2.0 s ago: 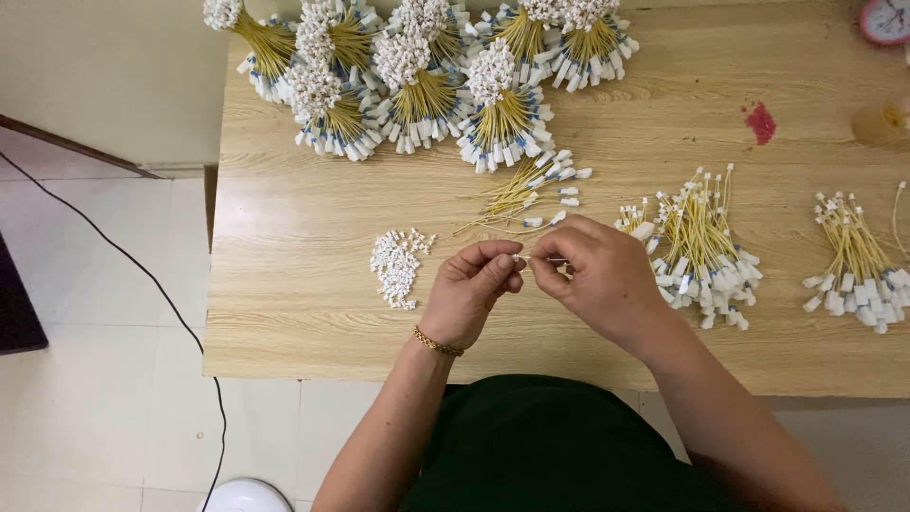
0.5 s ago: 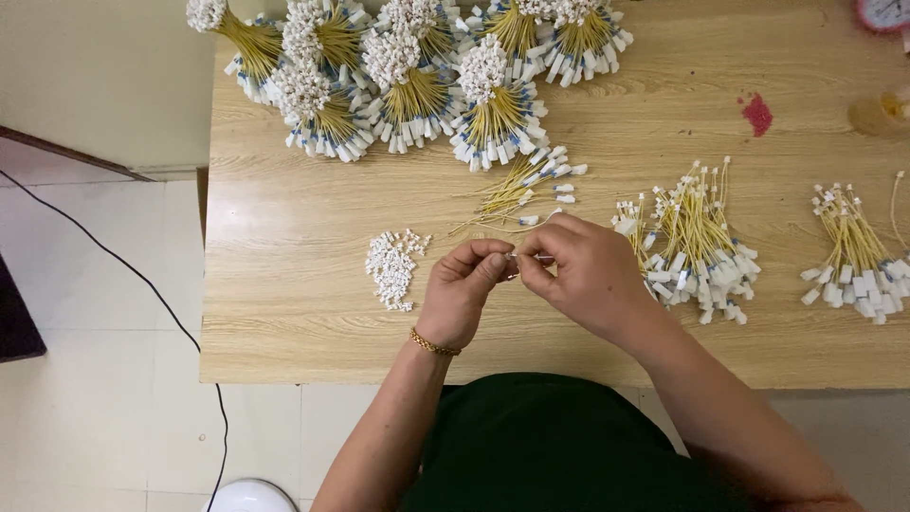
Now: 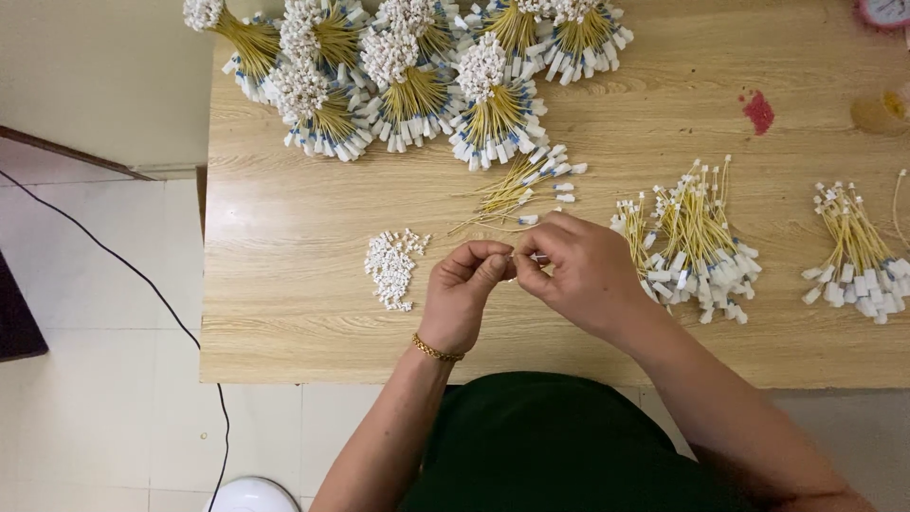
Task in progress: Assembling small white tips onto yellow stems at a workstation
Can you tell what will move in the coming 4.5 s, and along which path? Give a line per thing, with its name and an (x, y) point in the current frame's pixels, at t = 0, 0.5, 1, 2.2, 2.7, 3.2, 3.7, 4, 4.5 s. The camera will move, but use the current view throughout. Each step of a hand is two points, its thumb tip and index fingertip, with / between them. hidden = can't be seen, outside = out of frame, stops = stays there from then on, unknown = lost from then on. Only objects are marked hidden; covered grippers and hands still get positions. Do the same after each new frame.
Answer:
yellow stem with white and blue end: (543, 262) (557, 256) (554, 255) (557, 262) (560, 254) (554, 251) (553, 254) (551, 253) (590, 289)
small white tip: (508, 257) (510, 248) (510, 248) (505, 241) (507, 240) (509, 240) (515, 244) (519, 244) (562, 259)
left hand: (501, 257)/(506, 249) (502, 248)/(506, 237) (501, 249)/(507, 238) (496, 240)/(505, 232) (496, 241)/(504, 230) (498, 242)/(508, 231) (506, 245)/(512, 235) (514, 241)/(521, 233) (511, 252)/(506, 239)
right hand: (518, 256)/(524, 261) (525, 250)/(531, 253) (524, 249)/(528, 252) (524, 245)/(518, 254) (528, 240)/(531, 246) (530, 235)/(535, 244) (533, 236)/(540, 247) (529, 237)/(536, 247) (573, 264)/(577, 264)

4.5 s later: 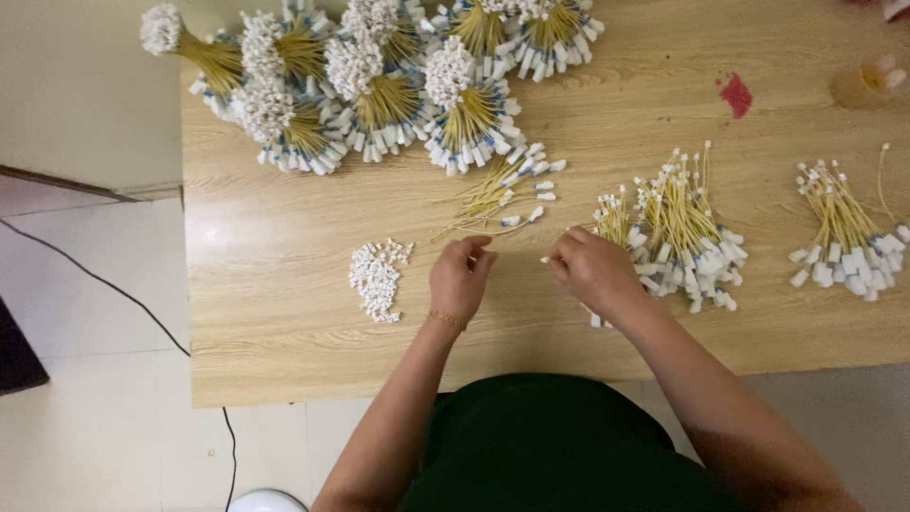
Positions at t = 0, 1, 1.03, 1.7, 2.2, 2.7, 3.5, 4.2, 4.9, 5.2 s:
yellow stem with white and blue end: (502, 232) (523, 259) (523, 262) (502, 280) (496, 257) (518, 255) (531, 253) (528, 260) stops
small white tip: (545, 260) (562, 292) (562, 292) hidden hidden hidden hidden hidden hidden hidden
left hand: (494, 255)/(488, 242) (476, 274)/(477, 274) (475, 275)/(475, 275) (485, 279)/(485, 279) (475, 256)/(473, 257) (408, 242)/(405, 243) (497, 262)/(494, 258) (476, 256)/(486, 247) (480, 257)/(493, 252) (487, 259)/(496, 258)
right hand: (557, 264)/(560, 265) (568, 253)/(567, 249) (568, 255)/(567, 252) (495, 276)/(495, 276) (491, 256)/(492, 255) (508, 251)/(507, 250) (517, 247)/(517, 249) (507, 260)/(508, 265) stops

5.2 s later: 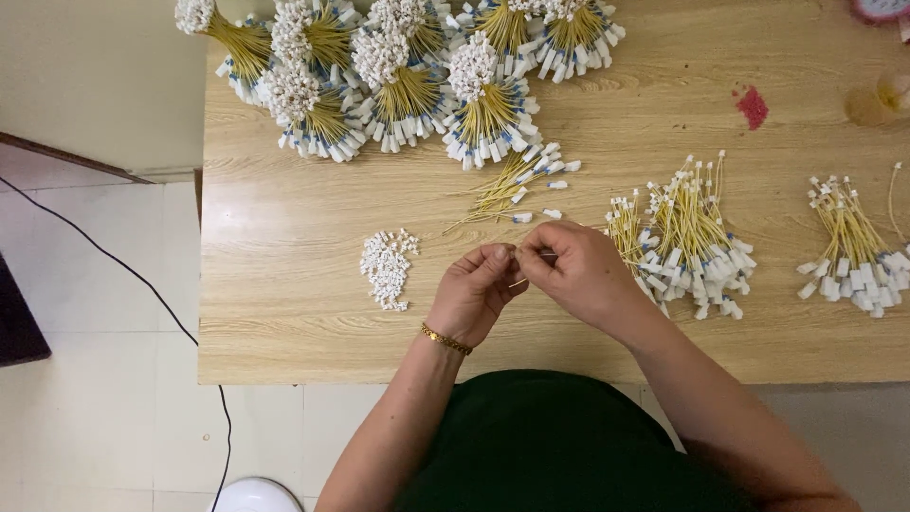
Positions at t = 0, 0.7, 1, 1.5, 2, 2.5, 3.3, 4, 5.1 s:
yellow stem with white and blue end: (546, 256) (536, 255) (545, 257) (548, 255) (546, 259) (581, 280) hidden hidden hidden
yellow stem with white and blue end: (512, 212) (512, 212) (512, 212) (512, 212) (512, 212) (512, 212) (522, 199) (531, 252) (522, 252)
small white tip: (512, 252) (493, 246) (502, 250) (507, 249) (512, 251) (552, 253) hidden hidden hidden
left hand: (502, 251)/(511, 251) (484, 243)/(493, 238) (491, 246)/(499, 241) (495, 247)/(504, 242) (504, 251)/(507, 250) (510, 248)/(506, 243) (483, 231)/(482, 225) (483, 269)/(486, 265) (423, 239)/(418, 227)
right hand: (520, 254)/(527, 260) (525, 249)/(516, 250) (514, 253)/(522, 253) (522, 248)/(532, 251) (514, 248)/(528, 256) (563, 262)/(566, 259) (561, 201)/(563, 189) (573, 246)/(574, 241) (510, 250)/(511, 247)

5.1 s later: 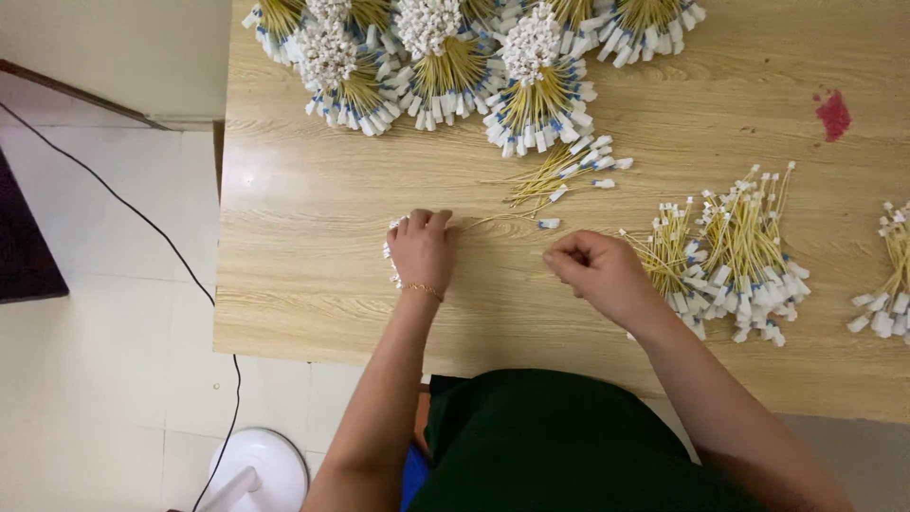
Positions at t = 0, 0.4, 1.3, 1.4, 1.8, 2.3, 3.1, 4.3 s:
yellow stem with white and blue end: (564, 263) (569, 262) (586, 274) (586, 274) (580, 276) (581, 274) (588, 274) (638, 265)
left hand: (452, 229)/(448, 217) (462, 219)/(459, 218) (528, 258)/(539, 261) (528, 257)/(539, 261) (534, 259)/(538, 265) (523, 248)/(524, 246) (532, 254)/(534, 243) (526, 227)/(528, 220)
right hand: (552, 260)/(552, 257) (551, 256)/(551, 249) (566, 270)/(567, 273) (566, 270)/(568, 275) (554, 274)/(560, 277) (563, 274)/(560, 272) (562, 266)/(571, 271) (633, 257)/(641, 250)

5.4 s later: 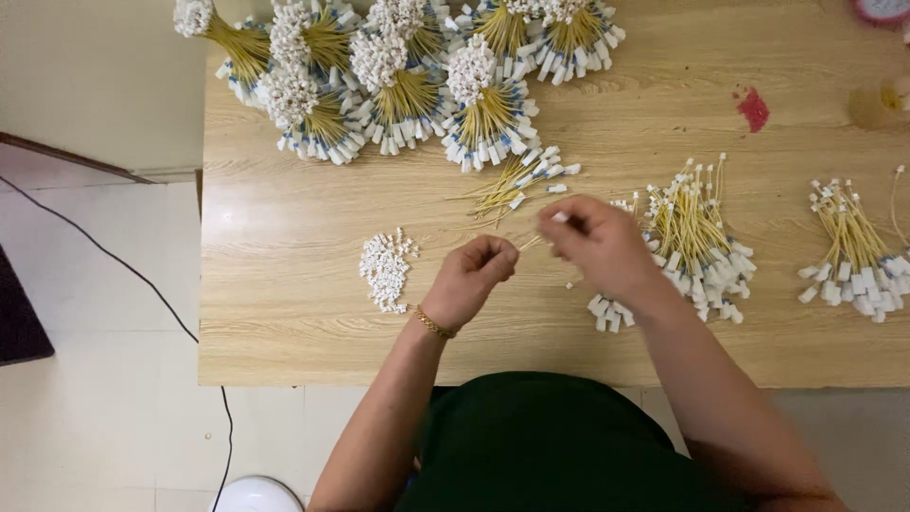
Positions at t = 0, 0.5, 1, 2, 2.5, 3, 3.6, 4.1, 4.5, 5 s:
yellow stem with white and blue end: (529, 243) (511, 262) (512, 272) (532, 258) (537, 270) stops
left hand: (515, 256)/(514, 257) (500, 270)/(500, 272) (492, 269)/(492, 276) (493, 261)/(491, 251) (505, 268)/(504, 267) (485, 262)/(490, 250) (489, 258)/(495, 248) (496, 267)/(497, 253) (497, 269)/(497, 256) (499, 273)/(499, 260)
right hand: (538, 227)/(541, 219) (509, 257)/(508, 246) (498, 273)/(498, 272) (515, 255)/(515, 256) (513, 277)/(513, 270) (522, 254)/(521, 257) (519, 260)/(521, 267) (520, 261)/(522, 270) (518, 264)/(521, 275) (520, 267)/(524, 277)

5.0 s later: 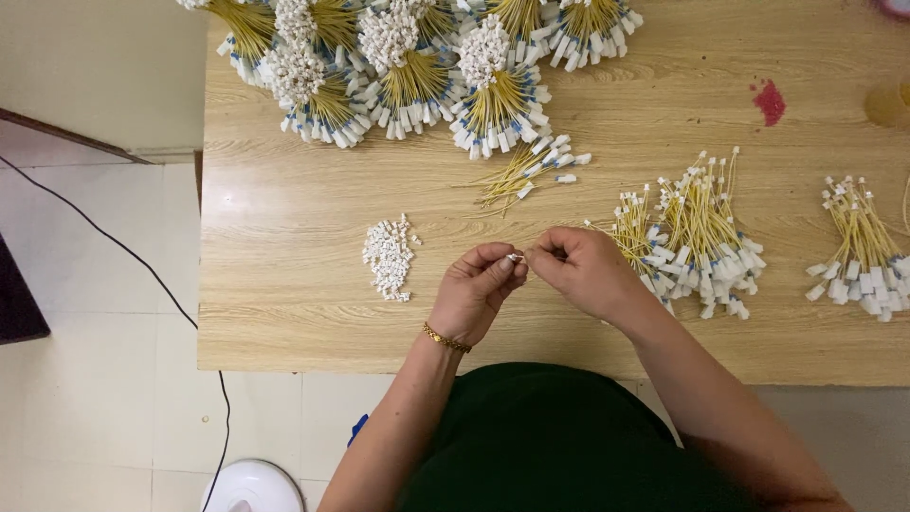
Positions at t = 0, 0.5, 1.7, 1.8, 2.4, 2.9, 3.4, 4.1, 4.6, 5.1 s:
yellow stem with white and blue end: (552, 256) (547, 253) (551, 250) (551, 250) (552, 250) (553, 252) (565, 243) (632, 238) hidden hidden
yellow stem with white and blue end: (529, 188) (529, 188) (529, 188) (529, 188) (529, 188) (529, 188) (529, 188) (537, 184) (563, 219) (560, 247)
small white tip: (512, 257) (513, 256) (517, 253) (518, 253) (518, 253) (521, 255) (535, 248) hidden hidden hidden
left hand: (509, 264)/(509, 251) (511, 260)/(511, 250) (509, 257)/(510, 247) (509, 257)/(511, 245) (511, 259)/(512, 249) (516, 259)/(517, 251) (530, 246)/(532, 237) (547, 182)/(540, 180) (562, 226)/(568, 218) (492, 262)/(493, 268)
right hand: (534, 258)/(538, 269) (526, 255)/(531, 261) (522, 245)/(537, 249) (523, 246)/(539, 252) (524, 244)/(540, 253) (523, 245)/(540, 258) (537, 235)/(550, 245) (640, 219)/(646, 217) (581, 212)/(573, 202) (618, 246)/(607, 228)

